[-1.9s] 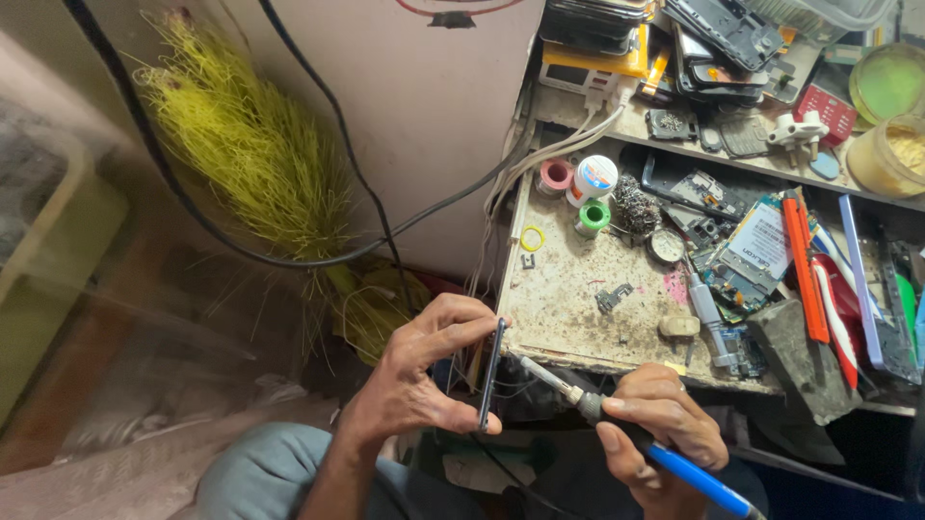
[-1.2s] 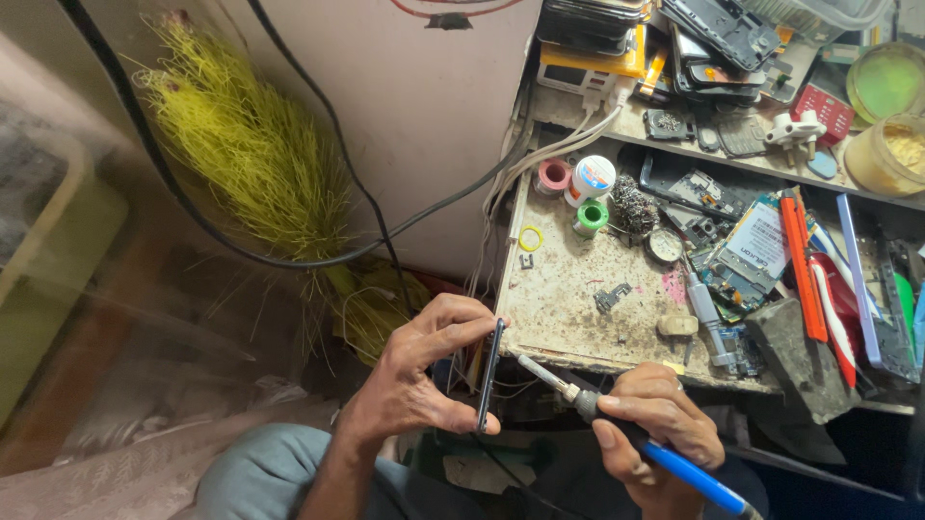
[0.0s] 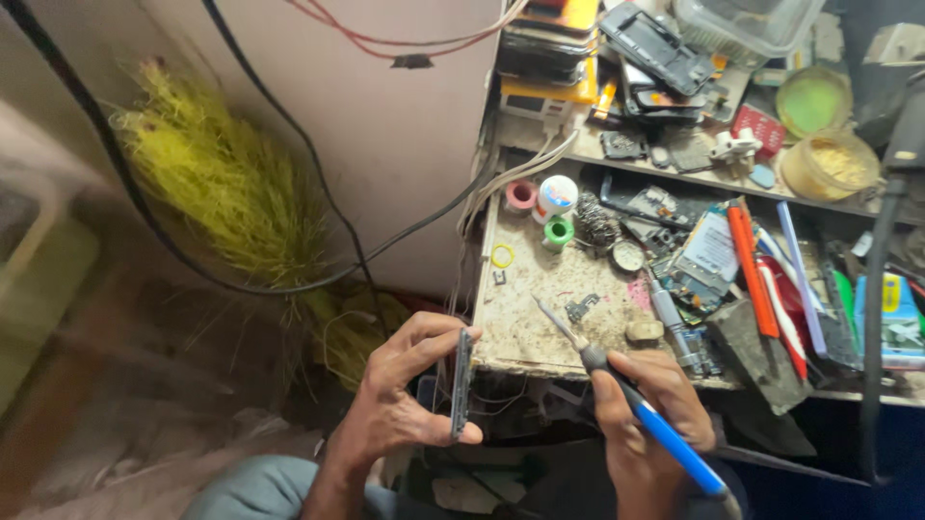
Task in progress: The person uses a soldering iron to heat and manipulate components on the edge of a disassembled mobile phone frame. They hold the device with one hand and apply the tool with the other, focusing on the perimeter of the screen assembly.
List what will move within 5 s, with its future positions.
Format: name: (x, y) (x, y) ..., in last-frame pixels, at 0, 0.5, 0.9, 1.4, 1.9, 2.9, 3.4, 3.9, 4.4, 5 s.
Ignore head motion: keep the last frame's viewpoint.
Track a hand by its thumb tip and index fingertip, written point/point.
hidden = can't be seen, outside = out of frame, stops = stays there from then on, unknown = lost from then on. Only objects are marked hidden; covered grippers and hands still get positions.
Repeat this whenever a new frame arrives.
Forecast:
black phone screen frame: (461, 384) (459, 383) (458, 385) (459, 384) (450, 377) (455, 417) (442, 424) (445, 437) (434, 408) (394, 393)
blue-handled soldering iron: (630, 396) (637, 363) (665, 357) (642, 357) (642, 372) (592, 432) (594, 430) (566, 449) (525, 419) (499, 396)
left hand: (476, 437)/(468, 334) (477, 439)/(468, 334) (474, 442)/(468, 331) (474, 442)/(465, 332) (480, 439)/(467, 337) outside/(522, 398) outside/(512, 398) outside/(538, 433) (427, 506)/(530, 404) (431, 464)/(497, 384)
right hand: (599, 373)/(618, 359) (604, 341)/(620, 323) (633, 332)/(646, 317) (607, 332)/(624, 312) (603, 352)/(663, 332) (581, 415)/(604, 419) (577, 415)/(602, 416) (559, 438)/(553, 433) (570, 416)/(591, 408) (537, 461)/(528, 466)

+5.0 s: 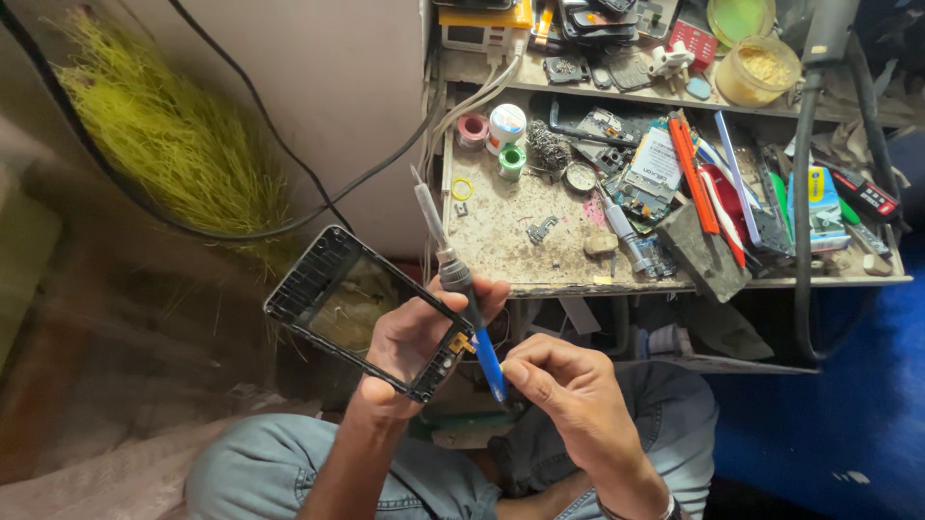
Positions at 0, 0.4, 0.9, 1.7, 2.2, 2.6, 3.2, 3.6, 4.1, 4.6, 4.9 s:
black phone screen frame: (369, 313) (371, 317) (369, 315) (367, 319) (384, 331) (393, 352) (407, 303) (422, 298) (429, 301) stops
blue-handled soldering iron: (468, 306) (471, 307) (469, 306) (468, 306) (490, 334) (681, 330) (639, 307) (589, 289) (570, 282) stops
left hand: (409, 369)/(467, 300) (387, 398)/(466, 302) (394, 383)/(461, 305) (377, 402)/(460, 304) (361, 411)/(477, 324) (387, 438)/(487, 336) (457, 355)/(428, 257) (464, 346)/(438, 261) (466, 349)/(444, 270) stops
right hand: (512, 369)/(505, 377) (505, 371)/(491, 375) (511, 368)/(488, 375) (511, 367)/(492, 367) (480, 422)/(506, 378) (688, 387)/(711, 344) (634, 296)/(637, 269) (556, 267)/(574, 248) (541, 262)/(557, 238) stops

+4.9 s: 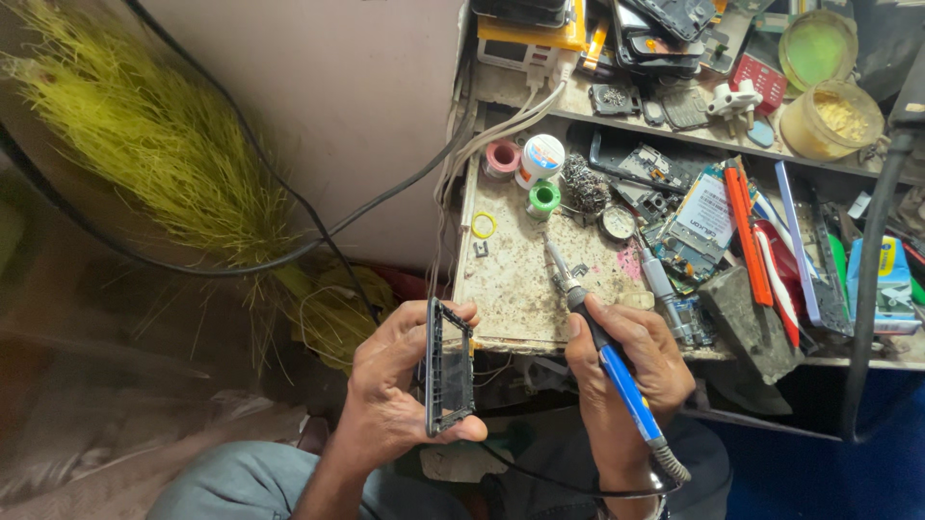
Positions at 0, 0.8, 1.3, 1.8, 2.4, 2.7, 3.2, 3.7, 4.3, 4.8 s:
blue-handled soldering iron: (606, 348) (624, 361) (615, 418) (595, 418) stops
left hand: (488, 432)/(467, 328) (486, 433)/(464, 332) (471, 424)/(455, 309) (456, 426)/(449, 315) (458, 426)/(453, 314) (459, 425)/(453, 314) (461, 420)/(455, 314) (462, 420)/(452, 315) (467, 421)/(452, 313) (468, 424)/(454, 318)
right hand: (571, 319)/(593, 298) (593, 327)/(611, 311) (594, 395)/(594, 383) (567, 398)/(573, 382) stops

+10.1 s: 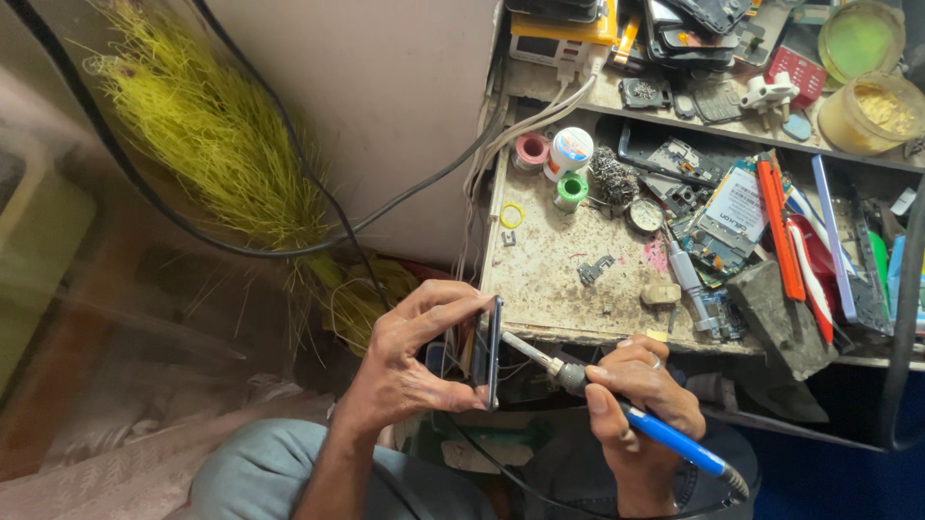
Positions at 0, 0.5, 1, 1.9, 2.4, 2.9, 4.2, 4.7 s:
left hand: (491, 403)/(485, 299) (469, 408)/(479, 304) stops

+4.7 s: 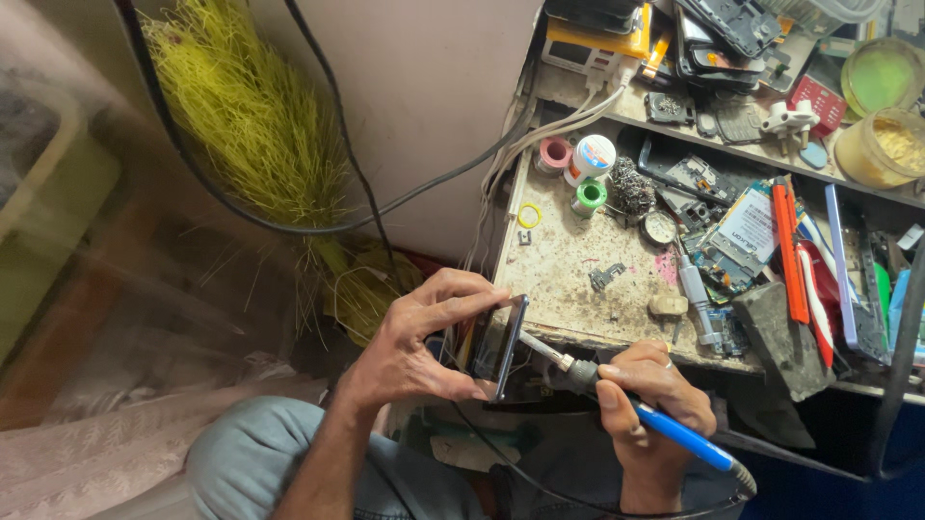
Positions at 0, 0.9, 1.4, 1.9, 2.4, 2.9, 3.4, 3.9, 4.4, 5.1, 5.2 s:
right hand: (599, 379)/(611, 366) (602, 380)/(612, 369) (601, 382)/(612, 369) (600, 382)/(612, 368) (599, 382)/(610, 368) (608, 378)/(612, 369) (603, 375)/(608, 369) (593, 399)/(620, 372) (592, 390)/(612, 380) (583, 389)/(607, 376) (583, 389)/(607, 376)

